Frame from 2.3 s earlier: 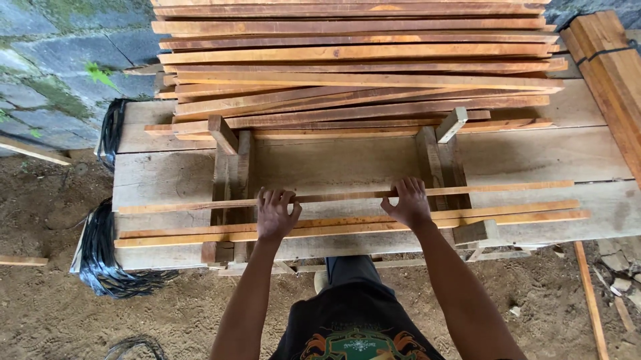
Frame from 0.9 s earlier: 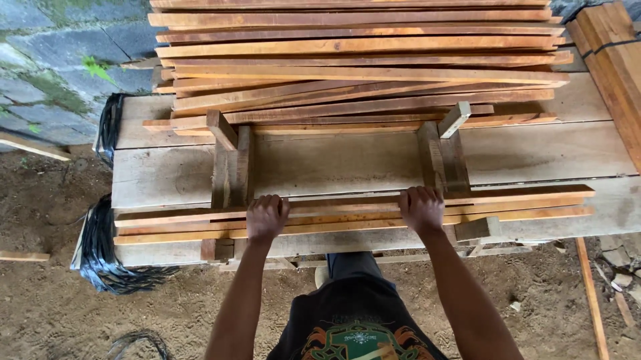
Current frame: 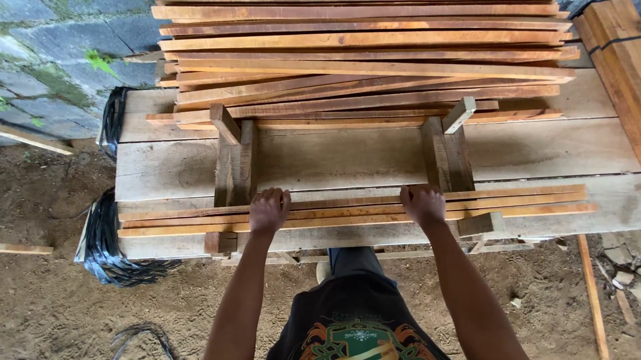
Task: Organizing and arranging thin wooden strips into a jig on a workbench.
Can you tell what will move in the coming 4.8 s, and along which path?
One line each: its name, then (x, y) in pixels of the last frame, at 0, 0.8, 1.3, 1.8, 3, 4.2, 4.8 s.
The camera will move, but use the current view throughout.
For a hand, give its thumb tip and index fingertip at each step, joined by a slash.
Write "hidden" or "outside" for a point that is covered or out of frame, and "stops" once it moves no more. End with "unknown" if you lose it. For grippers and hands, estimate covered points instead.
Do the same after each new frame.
thin orange wooden strip: (376, 68) (376, 68) (376, 68) (376, 68) (377, 48) (371, 90) (358, 124)
left hand: (286, 192)/(281, 203) (287, 193)/(281, 204) (290, 190)/(284, 198) (290, 191)/(282, 203) (306, 91)/(308, 63) (262, 118)/(258, 103) (278, 143)/(284, 135)
right hand: (402, 191)/(411, 203) (402, 187)/(411, 199) (400, 186)/(409, 192) (407, 180)/(412, 195) (387, 83)/(397, 61) (432, 103)/(443, 90) (406, 138)/(410, 121)

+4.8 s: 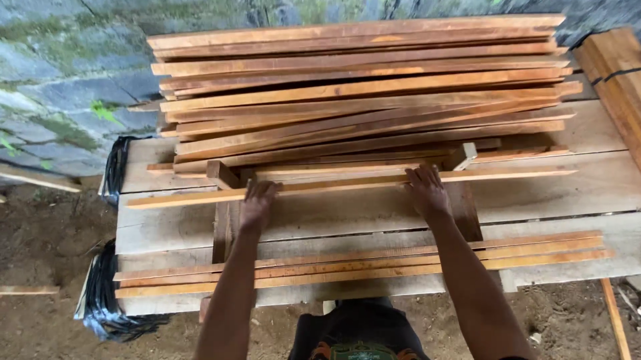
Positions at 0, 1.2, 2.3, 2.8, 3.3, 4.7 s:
thin orange wooden strip: (351, 184) (348, 189) (344, 202) (342, 206) (343, 217) (343, 237)
left hand: (273, 195)/(279, 187) (289, 196)/(287, 181) (285, 206)/(280, 207) (281, 213)/(277, 213) (282, 227)/(280, 227) (290, 232)/(282, 240)
right hand: (403, 185)/(406, 169) (402, 187)/(404, 173) (398, 200)/(405, 196) (397, 201)/(402, 189) (405, 214)/(405, 206) (397, 227)/(402, 226)

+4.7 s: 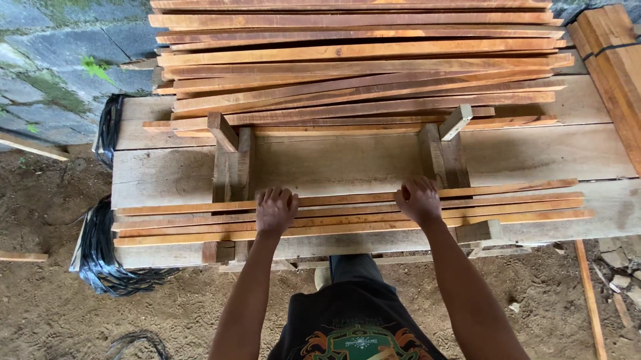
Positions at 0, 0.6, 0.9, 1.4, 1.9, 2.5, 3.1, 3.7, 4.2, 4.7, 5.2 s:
thin yellow-orange wooden strip: (359, 51) (359, 51) (359, 51) (359, 51) (359, 51) (359, 56) (360, 87) (343, 146) (345, 150) (345, 154) (345, 158)
left hand: (295, 195)/(287, 203) (291, 191)/(287, 201) (293, 188)/(288, 200) (296, 168)/(291, 176) (286, 90)/(283, 86) (294, 68)/(292, 59) (295, 104)/(281, 87) (284, 157)/(272, 149) (286, 155)/(282, 146) (283, 152)/(278, 150) (286, 166)/(277, 154)
right hand: (399, 192)/(405, 191) (405, 184)/(412, 192) (411, 176)/(415, 188) (395, 151)/(399, 155) (397, 81)/(395, 76) (399, 60)/(405, 47) (403, 90)/(421, 77) (381, 150)/(395, 139) (376, 151)/(388, 148) (380, 150)/(386, 143) (383, 157)/(385, 148)

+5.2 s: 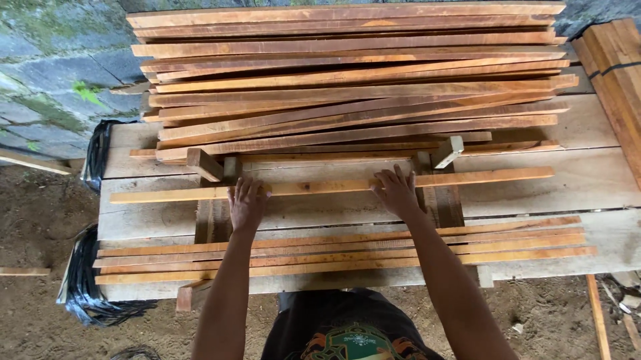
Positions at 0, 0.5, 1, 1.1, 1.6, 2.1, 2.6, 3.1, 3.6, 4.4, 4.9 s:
thin yellow-orange wooden strip: (334, 186) (335, 194) (331, 202) (332, 206) (330, 212) (331, 223) (333, 229) stops
thin brown wooden strip: (365, 91) (365, 91) (365, 91) (365, 91) (365, 91) (365, 91) (365, 91) (365, 91) (365, 91) (365, 91) (349, 101)
left hand: (272, 194)/(263, 181) (270, 206)/(261, 192) (266, 209)/(261, 205) (271, 209)/(263, 206) (276, 217)/(268, 208) (274, 218)/(268, 218) (263, 213)/(262, 226) (239, 221)/(238, 230) (241, 213)/(238, 230) (270, 117)/(265, 104) (271, 112)/(268, 97)
right hand: (373, 186)/(376, 174) (380, 194)/(381, 181) (380, 202)/(381, 193) (378, 203)/(381, 194) (376, 213)/(383, 200) (378, 210)/(381, 213) (380, 212)/(387, 219) (407, 209)/(411, 222) (407, 200)/(413, 219) (397, 113)/(401, 100) (399, 108)/(403, 91)

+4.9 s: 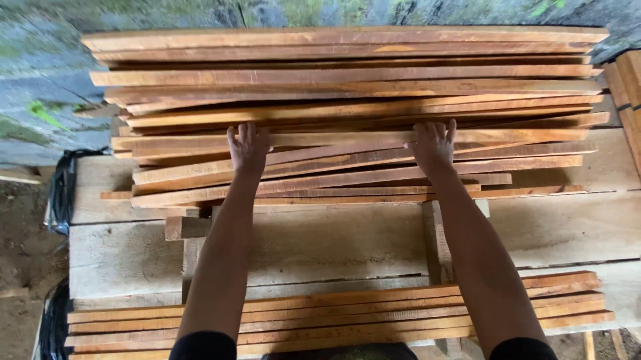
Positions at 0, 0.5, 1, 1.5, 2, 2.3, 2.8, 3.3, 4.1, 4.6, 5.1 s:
thin brown wooden strip: (356, 138) (345, 173) (340, 239) (336, 238) (335, 225) (336, 234) (335, 239) (333, 250) (332, 260) (333, 274) (333, 275)
left hand: (266, 146)/(263, 130) (255, 186)/(242, 172) (253, 254)/(232, 237) (270, 246)/(251, 232) (259, 221)/(257, 214) (262, 232)/(258, 224) (267, 246)/(256, 232) (264, 265)/(256, 246) (263, 267)/(263, 255) (272, 270)/(264, 270) (268, 270)/(264, 273)
right hand: (411, 145)/(416, 127) (408, 177)/(425, 158) (405, 233)/(422, 224) (388, 234)/(397, 224) (388, 220)/(392, 213) (388, 229)/(394, 219) (388, 245)/(397, 226) (398, 257)/(404, 238) (389, 260)/(402, 245) (387, 265)/(395, 261) (392, 263)/(399, 266)

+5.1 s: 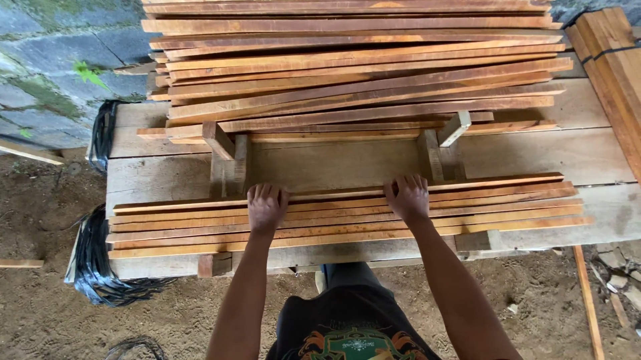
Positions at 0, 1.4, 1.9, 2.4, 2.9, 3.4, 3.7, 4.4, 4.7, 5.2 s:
thin light orange wooden strip: (365, 52) (365, 52) (365, 52) (365, 52) (366, 50) (370, 67) (361, 83) (338, 145) stops
left hand: (283, 189)/(279, 193) (284, 141)/(279, 145) (291, 98)/(287, 85) (289, 80)/(285, 65) (293, 71)/(284, 53) (285, 84)/(282, 65) (297, 99)/(285, 80) (276, 160)/(261, 150) (276, 159)/(268, 147) (279, 150)/(271, 146)
right hand: (390, 184)/(396, 186) (397, 127)/(398, 131) (398, 78)/(402, 61) (395, 66)/(398, 47) (390, 64)/(395, 44) (389, 65)/(398, 57) (383, 87)/(394, 72) (372, 151)/(386, 137) (368, 154)/(378, 140) (369, 146)/(371, 143)

